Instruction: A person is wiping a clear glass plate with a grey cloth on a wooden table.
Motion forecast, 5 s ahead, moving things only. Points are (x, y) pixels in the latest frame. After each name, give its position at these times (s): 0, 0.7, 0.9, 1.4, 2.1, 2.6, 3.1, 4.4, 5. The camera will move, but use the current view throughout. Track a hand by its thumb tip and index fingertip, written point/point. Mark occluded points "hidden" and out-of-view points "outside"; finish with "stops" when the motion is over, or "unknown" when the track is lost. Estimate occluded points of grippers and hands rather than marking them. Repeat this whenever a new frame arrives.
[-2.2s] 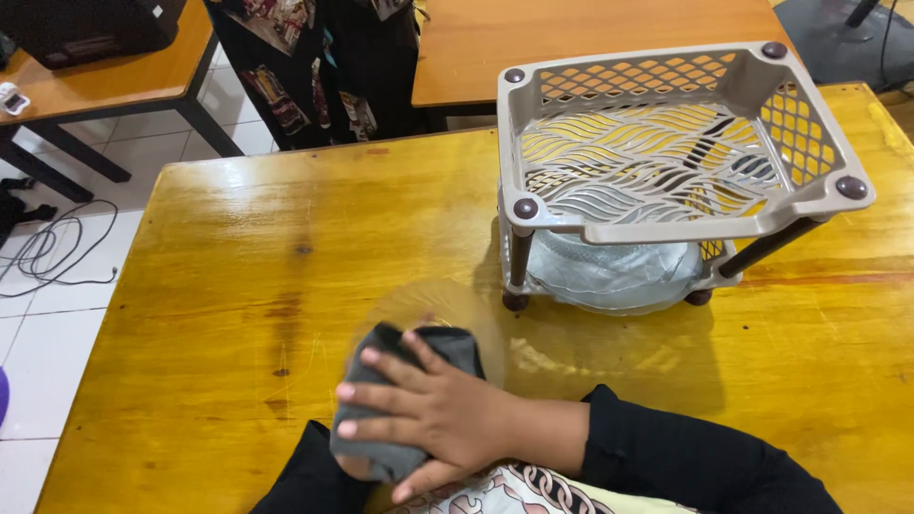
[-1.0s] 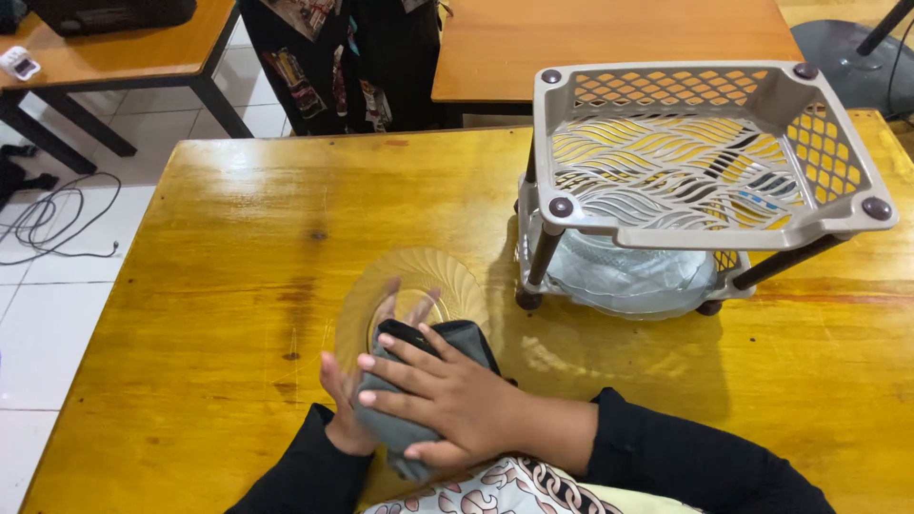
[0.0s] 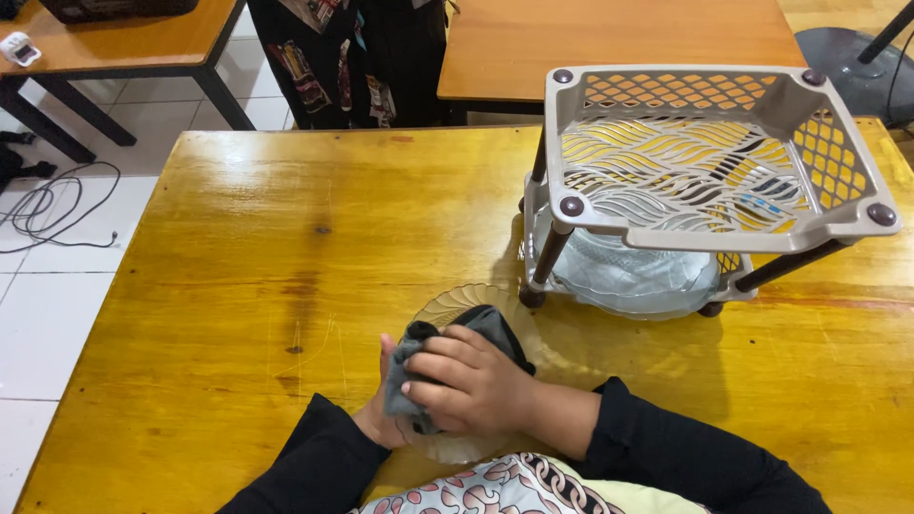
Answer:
clear glass plate: (464, 371) (452, 360) stops
grey cloth: (446, 367) (429, 347) (448, 321) (440, 350) (448, 336) (448, 324) (451, 324) (448, 327) (453, 316)
left hand: (380, 339)/(453, 347) (372, 310)/(451, 308) (380, 315)/(459, 319) (382, 312)/(452, 315) (379, 311)/(456, 319) (362, 317)/(448, 316) (376, 315)/(448, 316) stops
right hand: (430, 403)/(411, 382) (419, 408)/(392, 336) (426, 374)/(406, 308) (427, 394)/(398, 342) (426, 371)/(411, 314) (430, 372)/(408, 320) (436, 376)/(420, 343) (435, 379)/(420, 345) (435, 368)/(422, 327)

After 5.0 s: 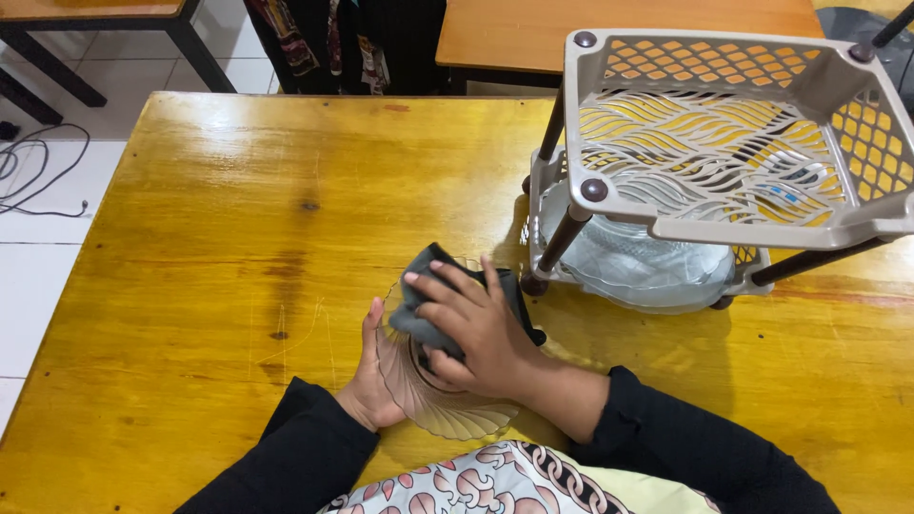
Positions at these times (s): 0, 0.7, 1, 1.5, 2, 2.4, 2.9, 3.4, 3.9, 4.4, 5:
grey cloth: (454, 303) (447, 320) (453, 321) (453, 317) (452, 317) (454, 319) (456, 312) (456, 318) (451, 319) (449, 325) (452, 314)
right hand: (433, 357)/(421, 314) (446, 382)/(401, 327) (439, 365)/(407, 313) (439, 366)/(401, 323) (438, 367)/(402, 318) (441, 371)/(400, 325) (441, 363)/(404, 308) (443, 368)/(401, 315) (424, 386)/(405, 316) (425, 401)/(405, 319) (419, 380)/(411, 296)

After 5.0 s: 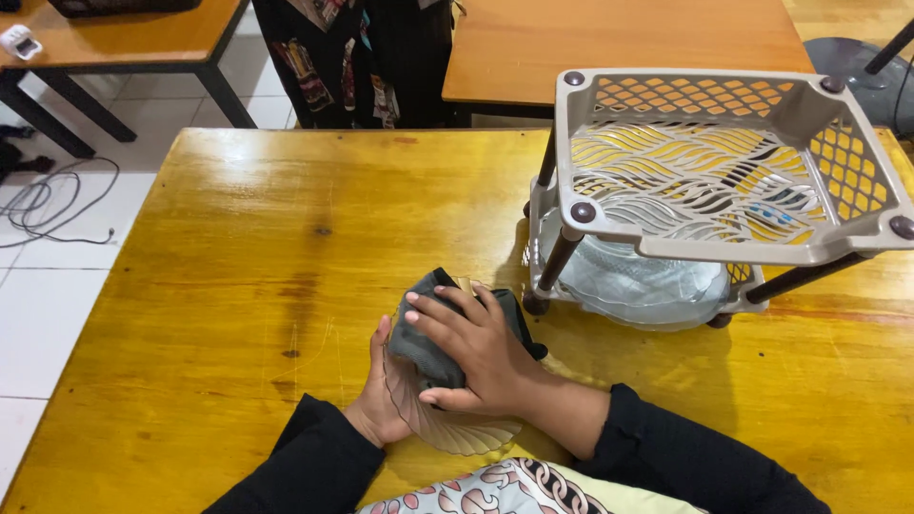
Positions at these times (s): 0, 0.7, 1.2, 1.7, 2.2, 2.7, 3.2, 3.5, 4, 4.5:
clear glass plate: (456, 367) (456, 361) (448, 353) (421, 308) (416, 308) (415, 349) (438, 380) (442, 379) stops
grey cloth: (454, 331) (446, 341) (454, 332) (440, 321) (473, 324) (466, 349) (439, 354) (461, 327) (456, 334) (450, 341)
left hand: (379, 319)/(450, 320) (373, 318)/(446, 317) (373, 369)/(442, 331) (363, 312)/(406, 265) (342, 295)/(400, 264) (353, 293)/(416, 284) (390, 303)/(439, 312) (390, 300)/(438, 312) (393, 302)/(434, 305) (382, 291)/(438, 305)
right hand: (422, 396)/(416, 314) (418, 404)/(395, 346) (428, 383)/(410, 338) (429, 354)/(400, 341) (440, 371)/(430, 344) (437, 416)/(427, 385) (418, 428)/(371, 406) (430, 387)/(399, 336) (430, 396)/(400, 341) (433, 402)/(385, 361)

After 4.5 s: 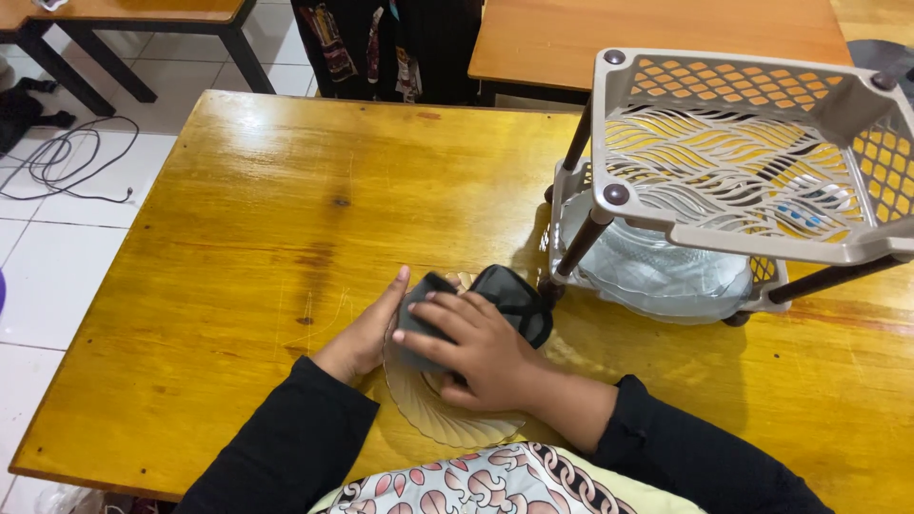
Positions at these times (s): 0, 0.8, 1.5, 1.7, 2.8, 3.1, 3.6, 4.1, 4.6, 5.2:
left hand: (401, 266)/(455, 285) (411, 278)/(448, 290) stops
right hand: (446, 380)/(402, 335) (443, 370)/(408, 320) (444, 389)/(397, 350) (447, 374)/(404, 332) (445, 386)/(403, 348) (446, 371)/(414, 316) (447, 368)/(419, 311) (443, 372)/(415, 319) (444, 376)/(411, 333) (447, 391)/(405, 355)

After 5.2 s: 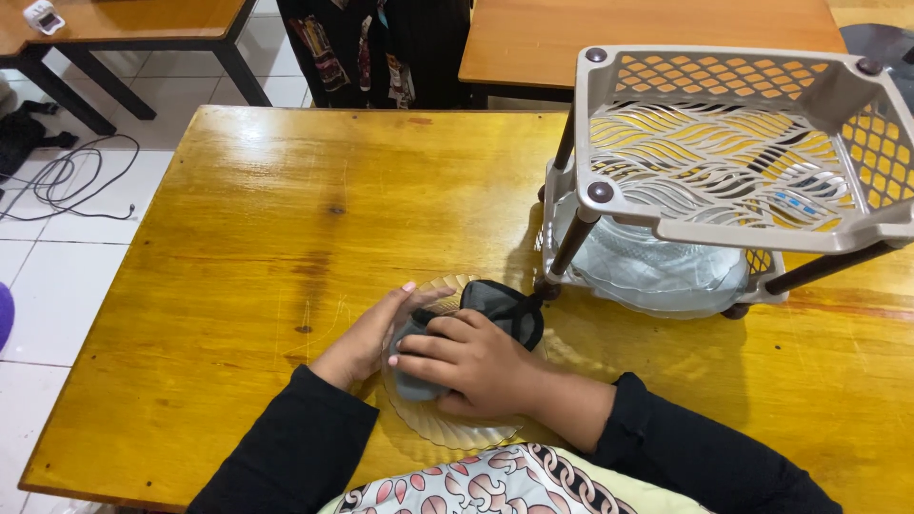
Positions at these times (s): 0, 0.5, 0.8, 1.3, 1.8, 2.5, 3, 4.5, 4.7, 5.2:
grey cloth: (463, 336) (472, 325) (463, 340) (470, 326) (475, 317) (464, 328) (466, 325) (463, 328) (473, 317) (479, 314)
left hand: (410, 283)/(452, 293) (410, 285)/(448, 296) (411, 285)/(453, 295) (411, 283)/(452, 294) (409, 284)/(446, 295) (411, 284)/(447, 297) (411, 284)/(446, 296) (415, 289)/(424, 298) (411, 290)/(412, 286) outside
right hand: (443, 393)/(398, 360) (442, 381)/(409, 336) (445, 399)/(401, 364) (442, 385)/(422, 340) (445, 374)/(427, 326) (445, 386)/(418, 342) (446, 383)/(417, 335) (445, 383)/(405, 344) (445, 370)/(419, 324) (446, 368)/(428, 312)

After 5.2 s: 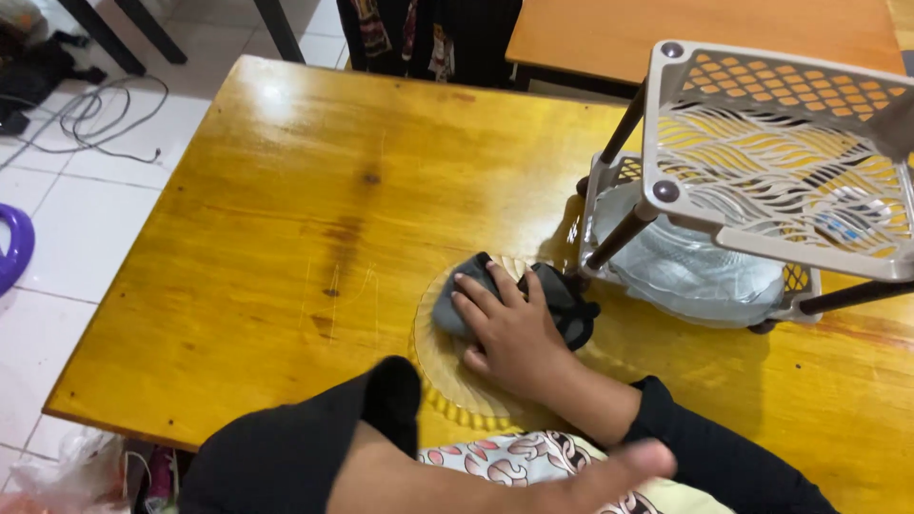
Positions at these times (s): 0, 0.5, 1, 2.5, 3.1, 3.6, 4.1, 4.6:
grey cloth: (510, 303) (517, 329) (516, 296) (511, 301) (510, 301) (517, 297) (527, 298) (509, 307)
left hand: (542, 498)/outside outside outside (467, 242)/(481, 247) (467, 243)/(475, 255) (467, 244)/(478, 250) (470, 241)/(479, 255) (466, 242)/(479, 239)
right hand: (470, 353)/(460, 295) (469, 381)/(473, 351) (463, 331)/(452, 301) (470, 355)/(449, 308) (468, 352)/(453, 303) (471, 342)/(457, 295) (474, 343)/(468, 303) (468, 361)/(442, 318)

